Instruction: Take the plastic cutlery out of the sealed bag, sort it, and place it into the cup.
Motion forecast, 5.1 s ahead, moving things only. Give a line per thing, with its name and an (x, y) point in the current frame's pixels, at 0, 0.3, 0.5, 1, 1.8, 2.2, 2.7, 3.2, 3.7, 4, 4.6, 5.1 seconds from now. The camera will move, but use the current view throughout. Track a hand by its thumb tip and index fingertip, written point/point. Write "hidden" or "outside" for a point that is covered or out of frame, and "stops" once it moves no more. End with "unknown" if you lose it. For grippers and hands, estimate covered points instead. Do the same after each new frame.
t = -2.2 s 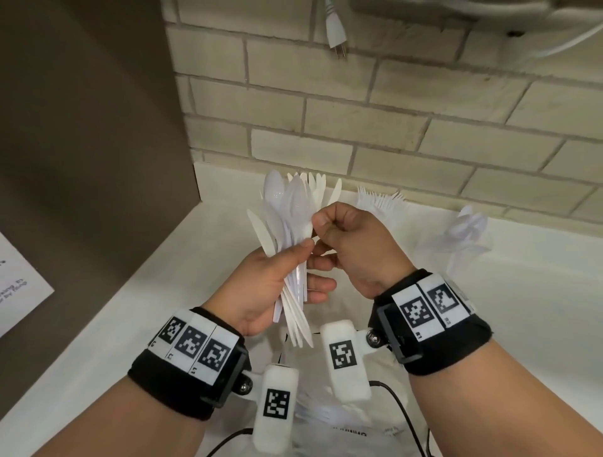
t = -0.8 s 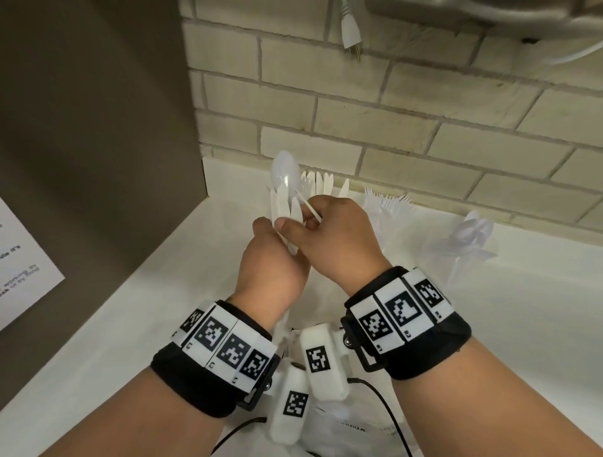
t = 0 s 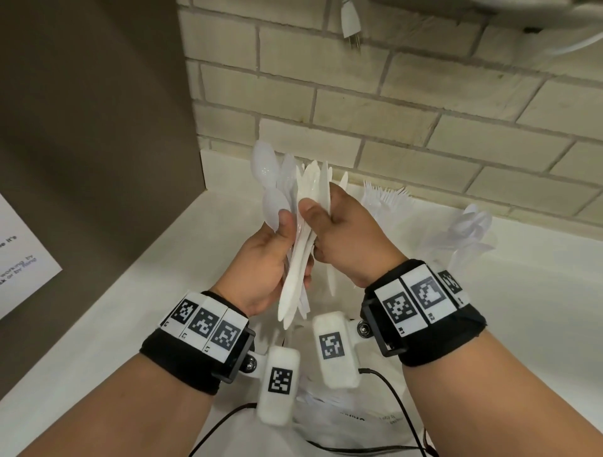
bunch of plastic cutlery, mostly spoons: (281, 217) (274, 220) (267, 227) (296, 238) (277, 244) (269, 240) (248, 235) (259, 231) (285, 227) (305, 224) (322, 231) (322, 224)
bunch of white plastic knives: (305, 231) (341, 225) (355, 209) (346, 210) (342, 221) (359, 204) (375, 132) (333, 172) (331, 196) hidden hidden hidden
left hand: (297, 205)/(315, 232) (303, 218)/(298, 230) (285, 212)/(303, 224) (332, 255)/(333, 266) (286, 226)/(315, 232) (294, 235)/(301, 243) (274, 237)/(271, 251) (284, 227)/(283, 243) (306, 222)/(316, 234) (314, 208)/(331, 228) (328, 214)/(350, 239) (330, 222)/(356, 230)
right hand: (298, 196)/(294, 203) (338, 188)/(330, 190) (341, 179)/(342, 186) (298, 200)/(307, 200) (306, 207)/(304, 221) (349, 175)/(340, 181) (364, 113)/(358, 120) (307, 156)/(318, 155) (336, 146)/(337, 128) (312, 213)/(321, 214) (334, 222)/(341, 225) (338, 216)/(346, 215)

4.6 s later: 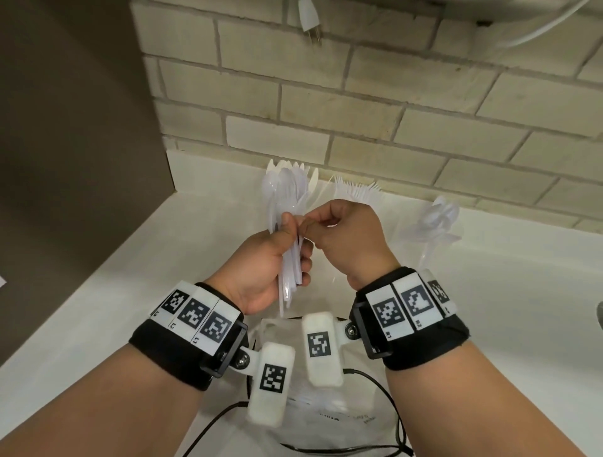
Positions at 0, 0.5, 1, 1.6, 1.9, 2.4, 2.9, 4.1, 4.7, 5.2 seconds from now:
bunch of plastic cutlery, mostly spoons: (287, 228) (287, 221) (283, 216) (289, 212) (296, 220) (295, 218) (295, 219) (283, 234) (299, 252) (285, 250)
bunch of translucent plastic forks: hidden hidden (326, 209) (349, 206) (344, 209) (353, 210) (351, 212) (382, 202) (366, 211) (416, 170)
left hand: (292, 210)/(315, 235) (295, 219)/(322, 225) (303, 227)/(310, 232) (274, 237)/(267, 229) (281, 244)/(275, 228) (301, 239)/(295, 226) (300, 242)/(293, 221) (299, 236)/(312, 241) (319, 262)/(339, 265) (310, 246)/(321, 252)
right hand: (299, 218)/(307, 221) (303, 212)/(311, 211) (284, 199)/(301, 204) (316, 170)/(332, 177) (313, 185)/(312, 184) (327, 179)/(318, 190) (318, 214)/(324, 206) (360, 175)/(361, 165) (325, 184)/(315, 170) (383, 159)/(386, 159)

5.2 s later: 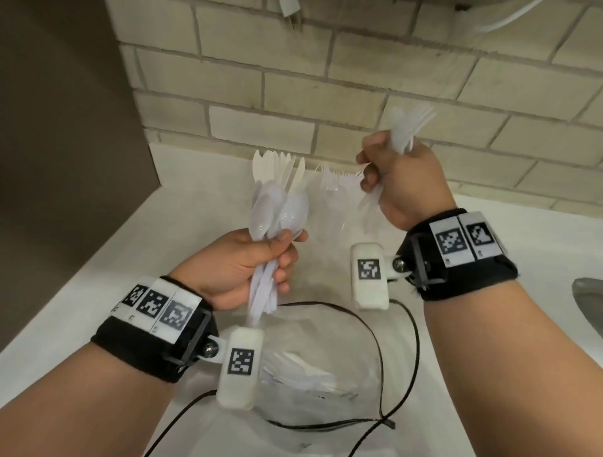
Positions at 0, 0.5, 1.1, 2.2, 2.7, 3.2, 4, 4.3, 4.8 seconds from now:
bunch of plastic cutlery, mostly spoons: (272, 237) (250, 226) (278, 229) (363, 218) (425, 191) (430, 193) hidden hidden hidden
bunch of translucent plastic forks: (396, 153) (368, 164) (345, 194) hidden hidden hidden hidden hidden hidden
clear plastic bag with black zipper: (316, 372) (316, 372) (316, 372) (316, 372) (316, 372) (321, 365) (327, 343) (324, 338) (315, 352)
left hand: (297, 232)/(308, 239) (268, 207)/(277, 213) (296, 210)/(308, 225) (352, 241)/(356, 259) (334, 254)/(324, 227) (286, 417)/(327, 359) (313, 373)/(339, 335) (308, 365)/(316, 339) (306, 399)/(309, 356)
right hand: (367, 145)/(370, 145) (347, 161)/(354, 153) (355, 156)/(347, 151) (372, 209)/(369, 170) (448, 160)/(460, 150) (447, 168)/(437, 155) (408, 176)/(405, 168) (327, 281)/(313, 281) (330, 389)/(314, 338)

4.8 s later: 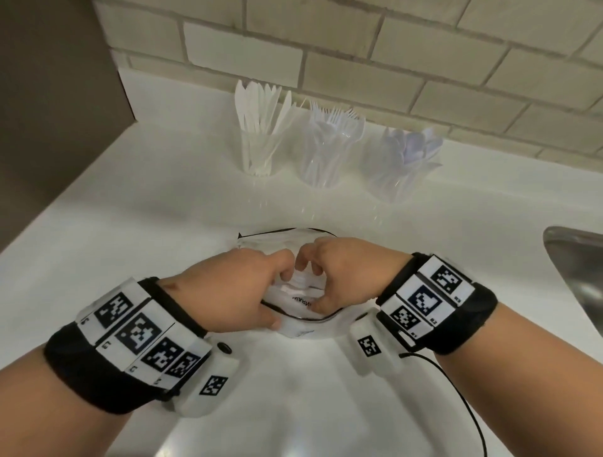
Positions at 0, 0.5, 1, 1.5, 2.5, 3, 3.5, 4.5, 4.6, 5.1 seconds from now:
clear plastic bag with black zipper: (297, 285) (290, 288) (289, 284) (289, 290) (288, 299) (290, 305) (296, 306) (270, 292) stops
bunch of mixed plastic cutlery: hidden hidden hidden (286, 275) (294, 255) (312, 236) (300, 251) (397, 133) (402, 105) (310, 88)
left hand: (285, 318)/(289, 281) (262, 355)/(277, 324) (277, 275)/(258, 285) (279, 299)/(264, 253) (265, 291)/(256, 227) (266, 312)/(263, 251) (276, 314)/(270, 237) (269, 238)/(262, 228) (236, 167)/(251, 187) (260, 165)/(305, 199)
right hand: (308, 311)/(295, 269) (290, 274)/(301, 272) (301, 280)/(301, 267) (283, 307)/(302, 282) (283, 276)/(281, 253) (296, 242)/(298, 220) (292, 281)/(282, 232) (369, 129)/(383, 96) (368, 108)/(390, 64) (280, 104)/(317, 34)

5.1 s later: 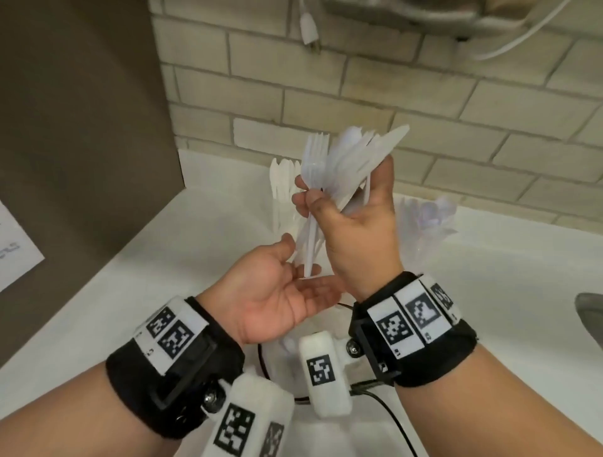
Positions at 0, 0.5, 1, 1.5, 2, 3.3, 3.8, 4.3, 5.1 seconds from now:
bunch of mixed plastic cutlery: (337, 184) (328, 202) (301, 264) (290, 231) (272, 247) (278, 256) (267, 229) (240, 225) (276, 239)
bunch of white plastic knives: hidden hidden hidden hidden hidden (319, 183) (362, 114) (299, 172) (300, 186)
left hand: (293, 235)/(330, 264) (286, 209)/(320, 241) (317, 215)/(308, 209) (329, 235)/(331, 243) (304, 249)/(277, 257) (313, 250)/(298, 272) (277, 242)/(251, 236) (254, 225)/(249, 245) (291, 225)/(300, 252)
right hand: (313, 193)/(343, 151) (307, 203)/(318, 179) (269, 286)/(272, 261) (274, 281)/(265, 257) (312, 187)/(308, 184) (303, 189)/(294, 205) (348, 117)/(341, 115) (291, 172)/(294, 170) (290, 209)/(287, 220)

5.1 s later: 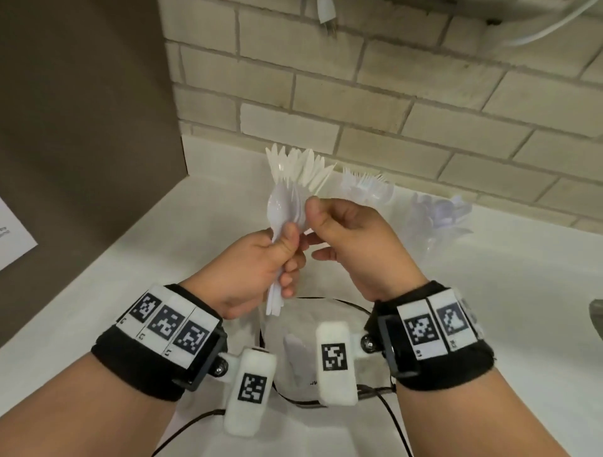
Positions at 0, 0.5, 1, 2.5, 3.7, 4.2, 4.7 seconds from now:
bunch of mixed plastic cutlery: (284, 236) (303, 249) (287, 246) (274, 249) (298, 254) (298, 257) (293, 255)
bunch of translucent plastic forks: hidden (336, 219) (370, 240) (385, 211) (408, 135) (421, 131) (416, 125)
left hand: (301, 221)/(309, 250) (325, 237)/(327, 258) (307, 236)/(330, 246) (297, 241)/(314, 246) (328, 257)/(329, 261) (330, 261)/(330, 265) (324, 262)/(324, 266)
right hand: (301, 204)/(296, 215) (320, 217)/(315, 240) (379, 208)/(372, 205) (372, 194)/(378, 180) (390, 124)/(399, 131) (406, 114)/(413, 124) (402, 102)/(408, 112)

